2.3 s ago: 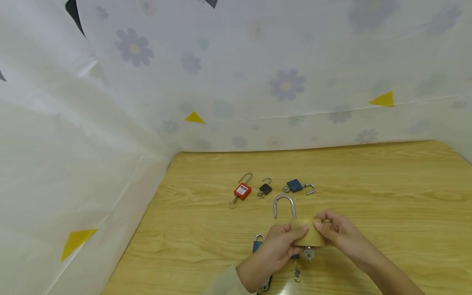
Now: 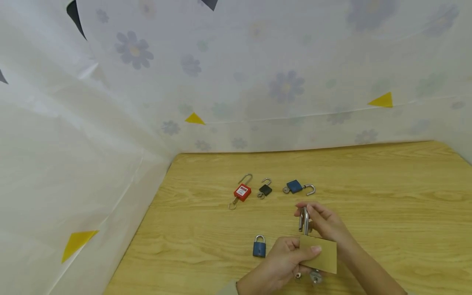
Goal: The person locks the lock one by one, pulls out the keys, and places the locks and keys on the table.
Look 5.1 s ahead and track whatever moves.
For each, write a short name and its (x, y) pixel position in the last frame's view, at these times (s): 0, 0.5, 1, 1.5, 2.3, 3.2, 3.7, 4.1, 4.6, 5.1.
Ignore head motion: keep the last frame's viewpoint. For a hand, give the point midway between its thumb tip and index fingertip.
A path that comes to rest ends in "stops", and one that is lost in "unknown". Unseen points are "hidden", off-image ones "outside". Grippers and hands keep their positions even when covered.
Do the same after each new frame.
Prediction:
large brass padlock: (318, 252) (314, 251) (310, 248) (314, 249) (315, 255) (314, 251) (309, 241) (303, 224) (305, 220) (308, 222)
large silver key: (316, 277) (311, 274) (308, 270) (312, 273) (313, 281) (313, 276) (310, 265) (306, 248) stops
left hand: (324, 248) (319, 247) (315, 244) (318, 243) (322, 250) (321, 243) (316, 234) (310, 218) (311, 215) (313, 215)
right hand: (303, 206) (308, 210) (308, 209) (315, 207) (322, 217) (316, 210) (318, 207) unknown

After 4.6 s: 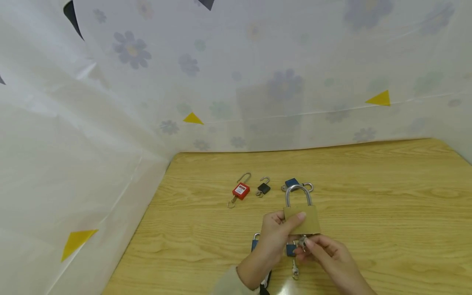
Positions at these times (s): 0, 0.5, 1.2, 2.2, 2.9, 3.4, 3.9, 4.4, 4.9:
large brass padlock: (302, 219) (305, 220) (306, 221) (294, 216) (295, 219) (295, 221) (304, 226) (321, 232) (319, 236)
large silver key: (303, 243) (305, 244) (307, 246) (324, 270) (329, 272) stops
left hand: (308, 214) (310, 214) (311, 213) (298, 209) (299, 213) (300, 215) (310, 221) (323, 234) (318, 241)
right hand: (305, 243) (306, 244) (307, 247) (329, 274) (332, 274) (331, 272) (332, 251) (331, 231) (329, 238)

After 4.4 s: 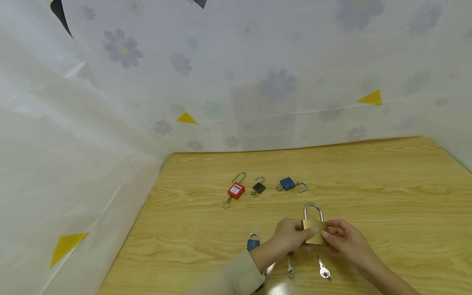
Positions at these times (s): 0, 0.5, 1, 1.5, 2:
left hand: (318, 232) (313, 239) (310, 241) (310, 241) (306, 234)

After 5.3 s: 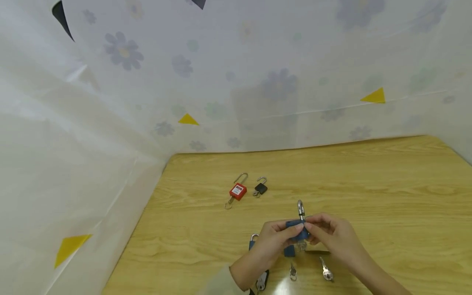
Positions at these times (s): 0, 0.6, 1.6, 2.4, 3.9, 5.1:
medium blue padlock: (298, 230) (306, 238) (305, 239) (305, 239) (298, 222) (299, 222)
silver key with ring: (301, 245) (306, 252) (307, 254) (307, 256) (302, 238) (303, 239)
left hand: (306, 225) (316, 233) (315, 233) (317, 235) (309, 216) (311, 215)
right hand: (309, 222) (307, 215) (301, 213) (302, 217) (310, 229) (306, 243)

